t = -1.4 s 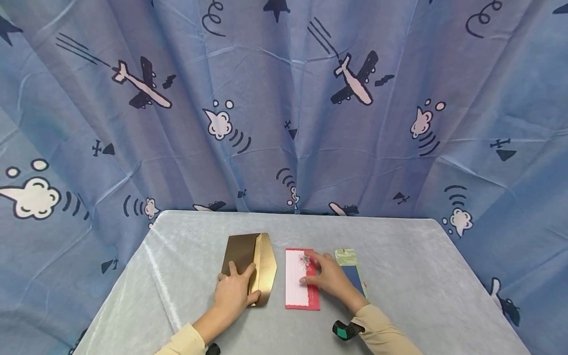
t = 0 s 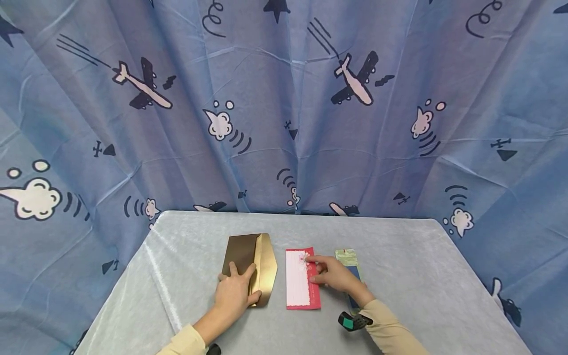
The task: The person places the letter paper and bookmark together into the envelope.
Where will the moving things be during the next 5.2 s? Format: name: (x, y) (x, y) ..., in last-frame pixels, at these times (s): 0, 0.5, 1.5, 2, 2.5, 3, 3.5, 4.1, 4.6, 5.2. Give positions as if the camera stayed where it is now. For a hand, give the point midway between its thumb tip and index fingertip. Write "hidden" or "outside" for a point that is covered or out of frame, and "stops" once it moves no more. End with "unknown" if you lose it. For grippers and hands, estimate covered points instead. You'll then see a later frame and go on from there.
red and white letter paper: (302, 278) (297, 270) (273, 259) (269, 261) (268, 262) stops
right hand: (317, 268) (312, 259) (289, 249) (285, 252) (283, 253) (282, 253) stops

